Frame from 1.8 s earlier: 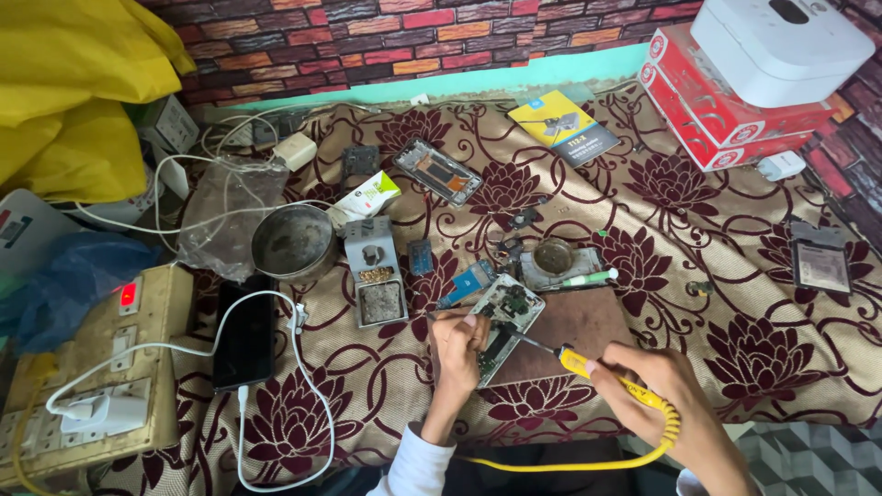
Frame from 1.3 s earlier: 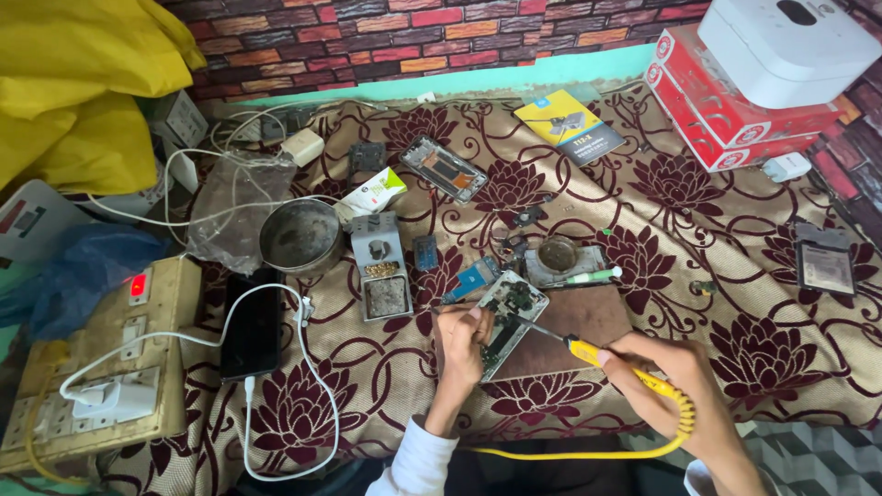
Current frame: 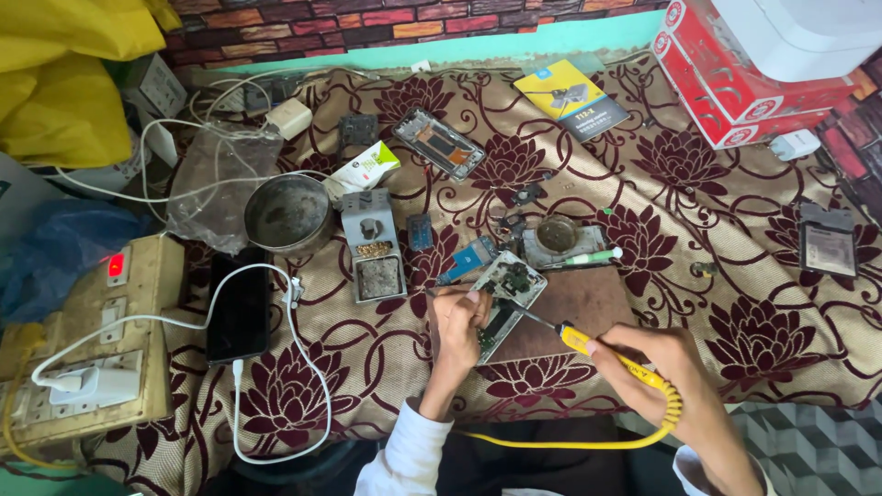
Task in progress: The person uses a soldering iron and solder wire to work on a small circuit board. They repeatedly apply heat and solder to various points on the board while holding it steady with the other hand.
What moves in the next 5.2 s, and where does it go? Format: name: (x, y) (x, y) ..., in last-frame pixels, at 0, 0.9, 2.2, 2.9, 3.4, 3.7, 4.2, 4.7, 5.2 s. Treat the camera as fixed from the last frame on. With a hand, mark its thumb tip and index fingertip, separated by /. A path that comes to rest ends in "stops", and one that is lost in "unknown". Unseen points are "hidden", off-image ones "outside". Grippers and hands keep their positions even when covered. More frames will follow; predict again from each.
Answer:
yellow soldering iron: (577, 340) (578, 342) (566, 344) (521, 383) (514, 377) (520, 376) (544, 370) stops
right hand: (594, 354)/(602, 361) (592, 359)/(591, 356) (584, 357)/(588, 345) (540, 448)/(526, 410) (517, 416)/(524, 398) (525, 407)/(533, 405) (556, 393)/(559, 391) (563, 388)/(569, 394) (551, 398)/(553, 389)

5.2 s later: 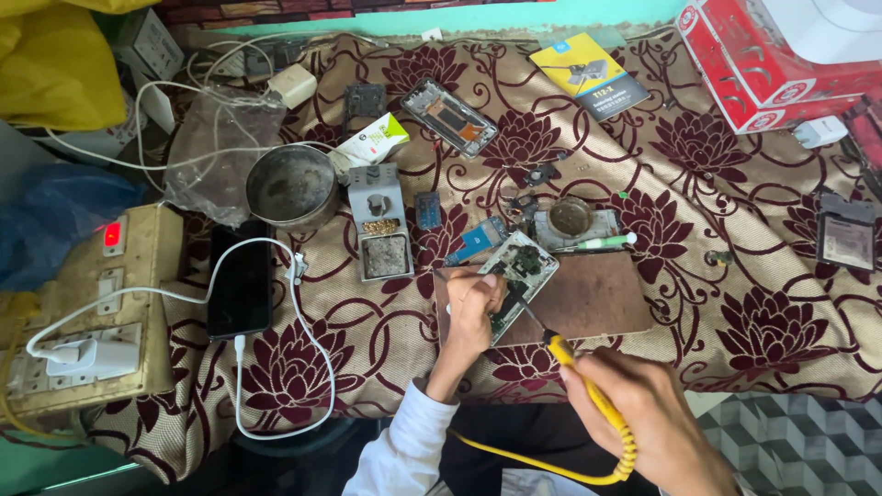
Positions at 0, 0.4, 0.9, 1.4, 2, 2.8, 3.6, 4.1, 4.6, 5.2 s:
yellow soldering iron: (562, 353) (571, 343) (564, 356) (565, 349) (595, 339) (590, 334) (585, 362) (584, 362) (584, 360) (579, 354)
small green circuit board: (514, 289) (514, 290) (515, 290) (515, 289) (515, 290) (512, 289) (494, 325) stops
left hand: (489, 277)/(482, 308) (491, 279)/(484, 309) (491, 278)/(484, 308) (491, 278)/(483, 307) (488, 277)/(483, 308) (488, 277)/(483, 308) (485, 275)/(480, 307) (485, 274)/(479, 305) (450, 287)/(451, 322) (456, 312)/(451, 344)
right hand: (568, 387)/(570, 378) (592, 358)/(603, 368) (568, 391)/(574, 378) (580, 367)/(590, 377) (621, 351)/(625, 353) (616, 344)/(617, 344) (613, 369)/(615, 374) (610, 368)/(617, 375) (610, 370)/(614, 373) (603, 364)/(608, 366)

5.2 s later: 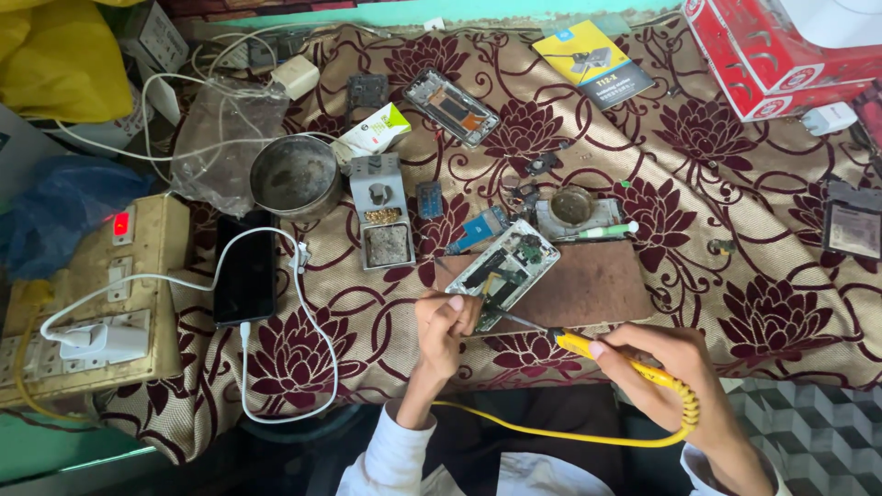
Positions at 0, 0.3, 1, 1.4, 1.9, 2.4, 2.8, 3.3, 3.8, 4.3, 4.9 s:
yellow soldering iron: (576, 344) (577, 339) (575, 317) (578, 350) (578, 345) (583, 348) (587, 339) (588, 334) (590, 331) (587, 341) (578, 353)
right hand: (600, 354)/(605, 356) (601, 351)/(605, 352) (598, 329)/(597, 325) (605, 361)/(608, 358) (606, 353)/(610, 356) (607, 356)/(614, 359) (616, 347)/(622, 361) (616, 344)/(616, 349) (619, 335)/(622, 352) (613, 347)/(614, 357) (603, 374)/(604, 361)

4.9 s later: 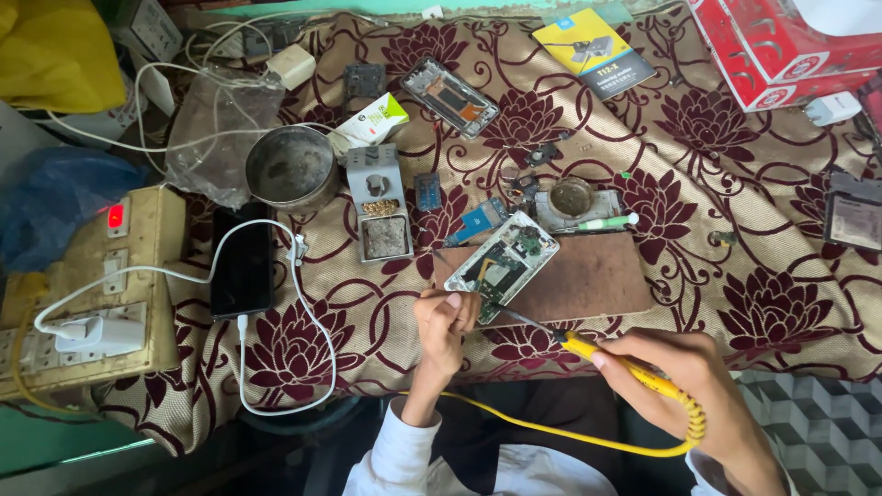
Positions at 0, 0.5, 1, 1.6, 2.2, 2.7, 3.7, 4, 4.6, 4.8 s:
yellow soldering iron: (580, 346) (589, 338) (592, 327) (597, 328) (594, 331) (597, 324) (593, 328) stops
right hand: (605, 367)/(606, 354) (609, 360)/(607, 341) (620, 328)/(621, 338) (627, 330)/(625, 339) (623, 338)/(623, 345) (626, 324)/(627, 336) (620, 332)/(619, 325) (619, 328)/(618, 325) (620, 328)/(618, 327) (619, 330)/(620, 334)

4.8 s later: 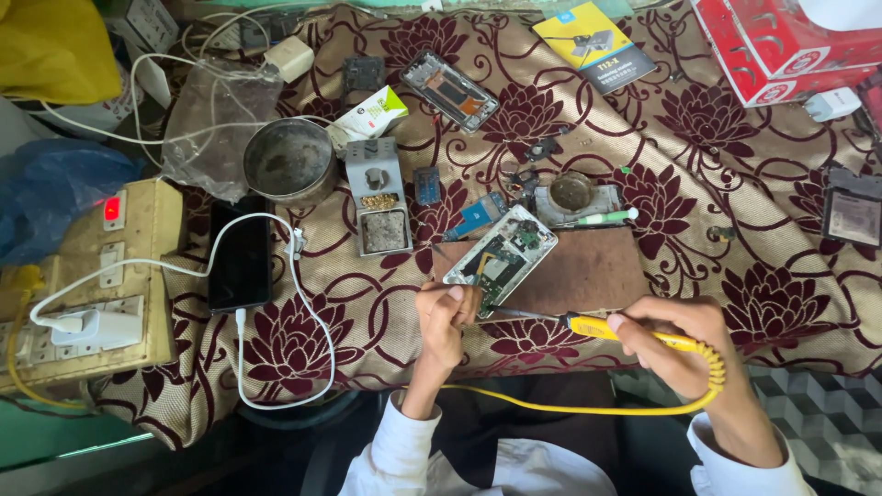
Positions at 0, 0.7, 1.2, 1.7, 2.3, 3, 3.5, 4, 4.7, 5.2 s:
yellow soldering iron: (590, 327) (612, 287) (605, 291) (602, 295) stops
small green circuit board: (489, 293) (506, 255) stops
left hand: (455, 291)/(453, 323) (466, 259)/(464, 295) (472, 236)/(470, 271) (476, 239)/(469, 271) stops
right hand: (619, 327)/(619, 331) (640, 290)/(637, 296) (630, 292)/(629, 298) (626, 305)/(624, 296) (620, 304)/(621, 295) (625, 314)/(627, 298) stops

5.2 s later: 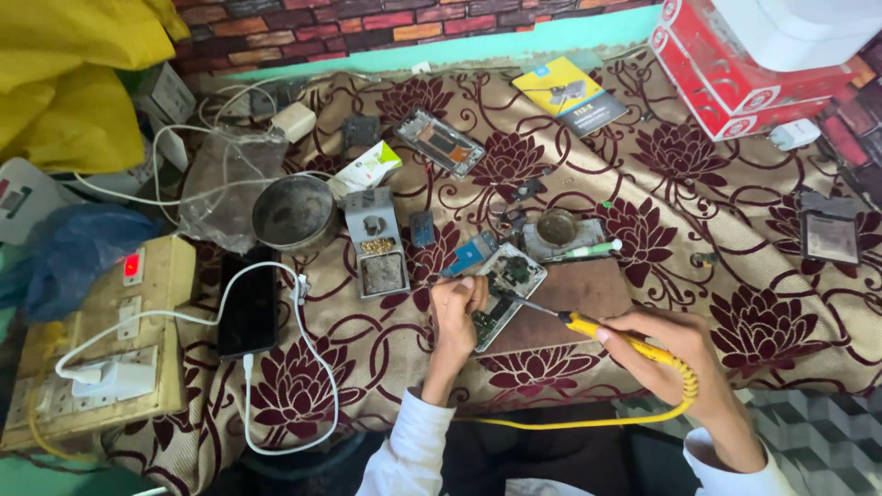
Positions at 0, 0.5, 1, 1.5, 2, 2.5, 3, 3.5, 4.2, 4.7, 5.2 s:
yellow soldering iron: (584, 325) (586, 328) (586, 330) (585, 328) (600, 308) (618, 255) (603, 258) (609, 254) (594, 355) (582, 358) (579, 360)
small green circuit board: (498, 288) (496, 289) (498, 290) (499, 289) (499, 288) (498, 290) (497, 288) (497, 288) (494, 292) (484, 319) (481, 321)
right hand: (608, 337)/(606, 326) (607, 337)/(604, 329) (607, 342)/(605, 332) (607, 340)/(603, 332) (626, 322)/(629, 312) (637, 259)/(638, 259) (620, 263)/(621, 262) (627, 257)/(626, 257) (620, 361)/(617, 353) (608, 366)/(605, 354) (604, 369)/(603, 358)

